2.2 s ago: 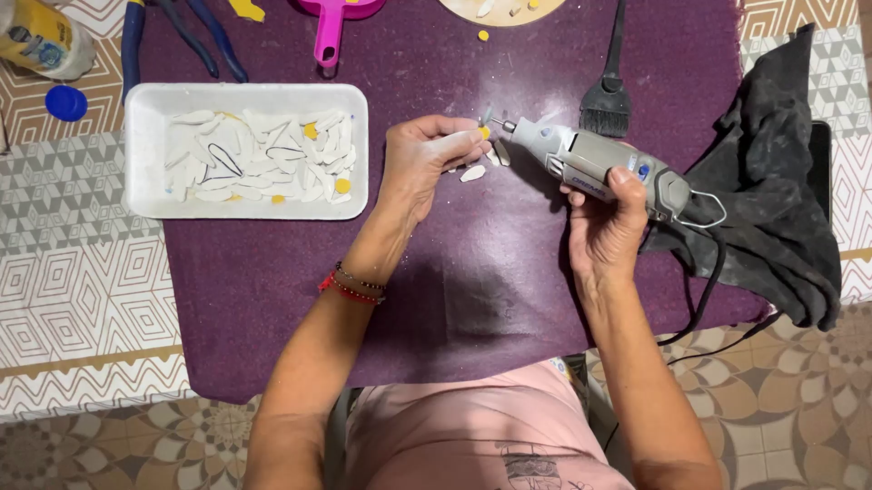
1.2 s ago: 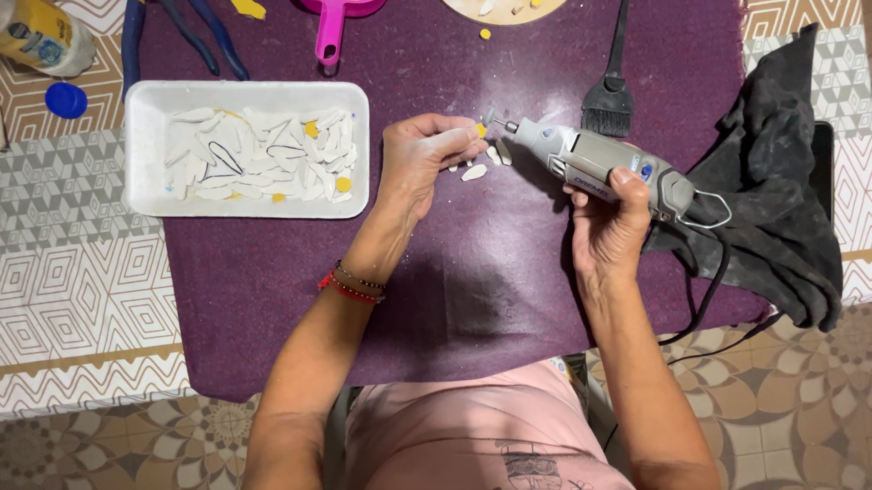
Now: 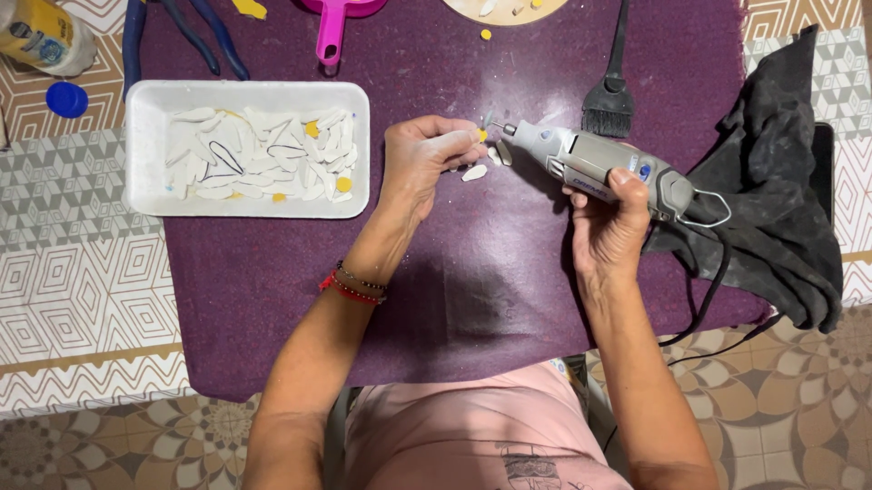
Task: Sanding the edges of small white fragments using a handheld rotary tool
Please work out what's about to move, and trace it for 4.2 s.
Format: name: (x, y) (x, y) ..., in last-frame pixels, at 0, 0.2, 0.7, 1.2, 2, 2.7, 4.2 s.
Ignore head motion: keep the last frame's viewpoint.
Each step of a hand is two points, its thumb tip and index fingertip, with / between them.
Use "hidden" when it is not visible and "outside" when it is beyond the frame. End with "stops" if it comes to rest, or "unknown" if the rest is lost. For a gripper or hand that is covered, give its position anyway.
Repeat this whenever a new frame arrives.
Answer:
right hand: (613, 173)/(606, 165) (615, 173)/(607, 165) (615, 173)/(608, 164) (615, 172)/(609, 168) (631, 163)/(619, 162) (618, 173)/(610, 162) (615, 172)/(607, 165)

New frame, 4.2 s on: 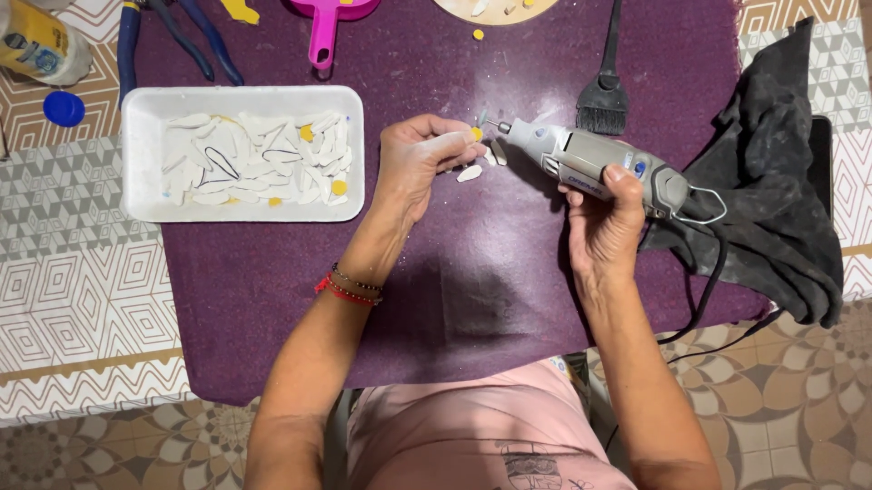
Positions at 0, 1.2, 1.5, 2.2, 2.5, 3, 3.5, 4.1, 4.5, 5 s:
left hand: (475, 138)/(470, 127) (473, 132)/(470, 115) (476, 138)/(465, 116) (474, 141)/(464, 118) (472, 141)/(462, 117) (471, 141)/(460, 114) (472, 132)/(468, 113) (475, 142)/(467, 119) (471, 139)/(459, 115) (470, 137)/(457, 114)

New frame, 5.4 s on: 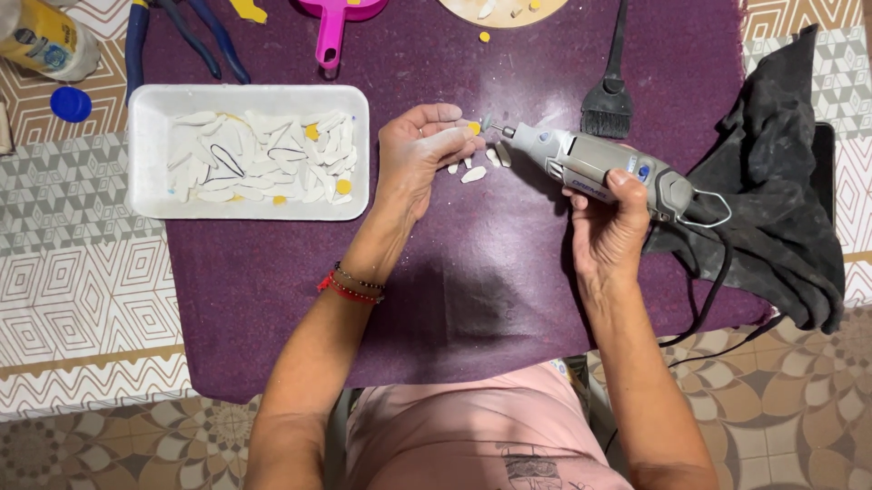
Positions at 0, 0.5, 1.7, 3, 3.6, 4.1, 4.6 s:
left hand: (474, 135)/(460, 114) (475, 140)/(464, 115) (461, 118)/(463, 98) (475, 139)/(436, 104) (476, 140)/(440, 107) (476, 139)/(441, 109) (473, 137)/(447, 106)
right hand: (611, 172)/(607, 164) (610, 169)/(606, 164) (632, 162)/(623, 155) (602, 177)/(594, 172) (597, 175)/(589, 173) (598, 175)/(593, 175) (604, 172)/(599, 172)

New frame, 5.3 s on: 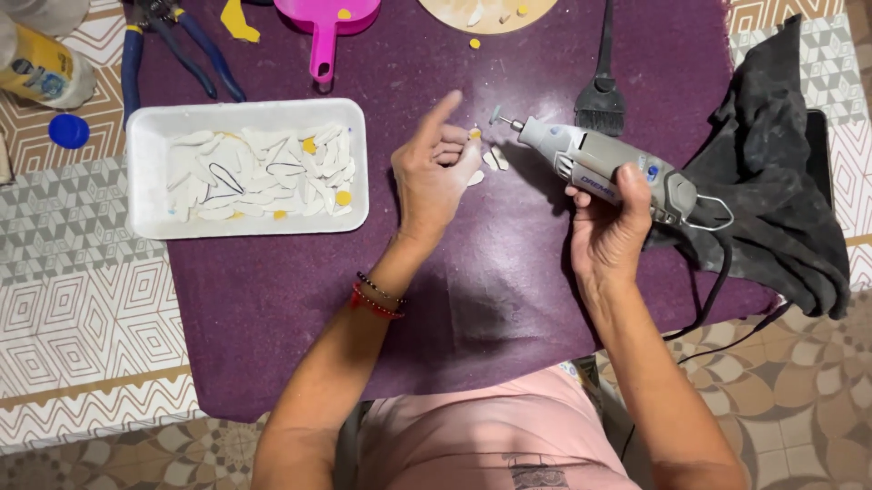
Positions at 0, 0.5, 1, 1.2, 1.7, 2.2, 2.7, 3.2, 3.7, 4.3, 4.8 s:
gray rotary tool: (604, 163) (593, 164) (590, 164) (595, 163) (605, 160) (591, 166) (593, 165) (585, 167) (588, 166) (603, 160) (603, 159)
left hand: (472, 143)/(455, 93) (469, 146)/(432, 99) (468, 147)/(435, 101) (468, 138)/(464, 118) (474, 138)/(474, 112) (469, 141)/(433, 89) (460, 139)/(432, 90) (459, 143)/(432, 91) (460, 139)/(431, 92) (483, 143)/(478, 126) (483, 135)/(475, 114)
right hand: (627, 166)/(613, 160) (599, 166)/(593, 164) (593, 171)/(587, 169) (599, 170)/(593, 169) (611, 168)/(605, 167) (600, 177)/(588, 168) (596, 177)/(590, 168) (590, 181)/(604, 151) (593, 179)/(605, 150) (606, 166)/(601, 171) (609, 166)/(606, 166)

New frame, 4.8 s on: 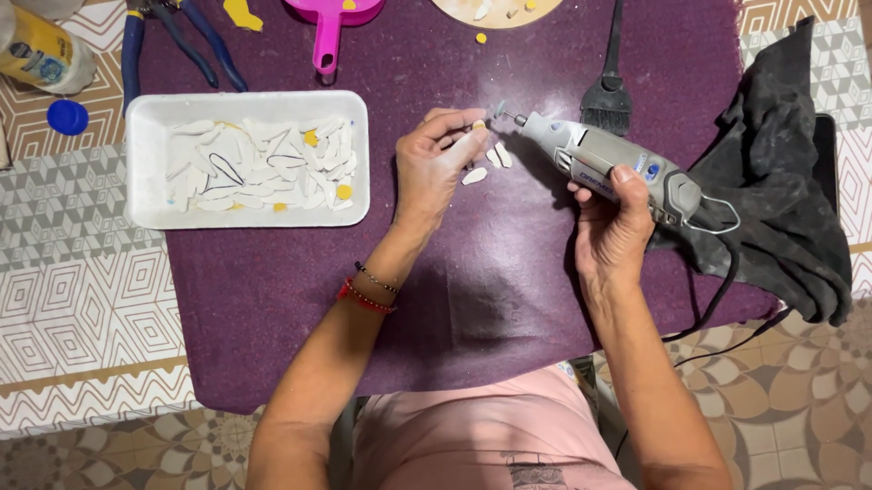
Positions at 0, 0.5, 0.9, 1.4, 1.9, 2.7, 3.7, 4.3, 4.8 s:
gray rotary tool: (609, 161) (604, 166) (597, 167) (605, 165) (597, 166) (620, 161) (640, 158) (641, 171) (649, 171)
small yellow disc: (478, 125) (481, 130) (479, 133) (478, 131) (479, 133) (489, 134) (488, 68) (413, 127) (345, 181)
left hand: (488, 133)/(482, 111) (482, 140)/(473, 130) (480, 141)/(472, 129) (480, 141)/(474, 130) (480, 141)/(474, 130) (491, 153)/(484, 116) (497, 82)/(486, 72) (396, 119)/(397, 89) (484, 47)/(476, 37)
right hand: (615, 168)/(612, 168) (612, 172)/(604, 169) (605, 171)/(596, 168) (608, 171)/(601, 172) (603, 169)/(599, 168) (633, 164)/(628, 166) (648, 163)/(653, 163) (657, 174)/(669, 154) (665, 158)/(668, 168)

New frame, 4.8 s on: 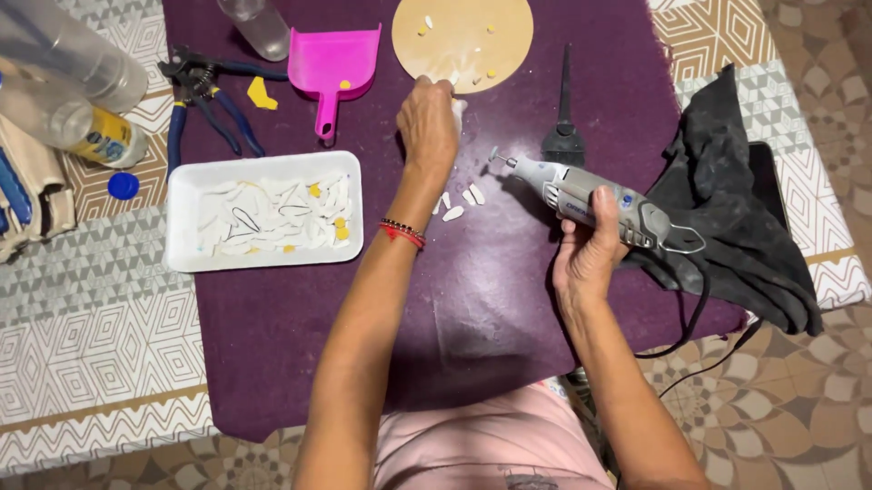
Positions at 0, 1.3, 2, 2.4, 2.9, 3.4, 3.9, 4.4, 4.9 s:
white petal-shaped fragment: (454, 78) (454, 78) (454, 78) (455, 88) (446, 163) (452, 176) stops
left hand: (454, 108)/(446, 101) (441, 174)/(443, 158) (459, 147)/(459, 130) (439, 92)/(446, 96) (444, 171)/(437, 156) (444, 185)/(443, 153) (440, 178)/(439, 157) (476, 207)/(493, 202) (426, 168)/(438, 152)
right hand: (601, 186)/(612, 194) (599, 187)/(600, 191) (611, 196)/(613, 191) (601, 193)/(606, 193) (597, 188)/(598, 194) stops

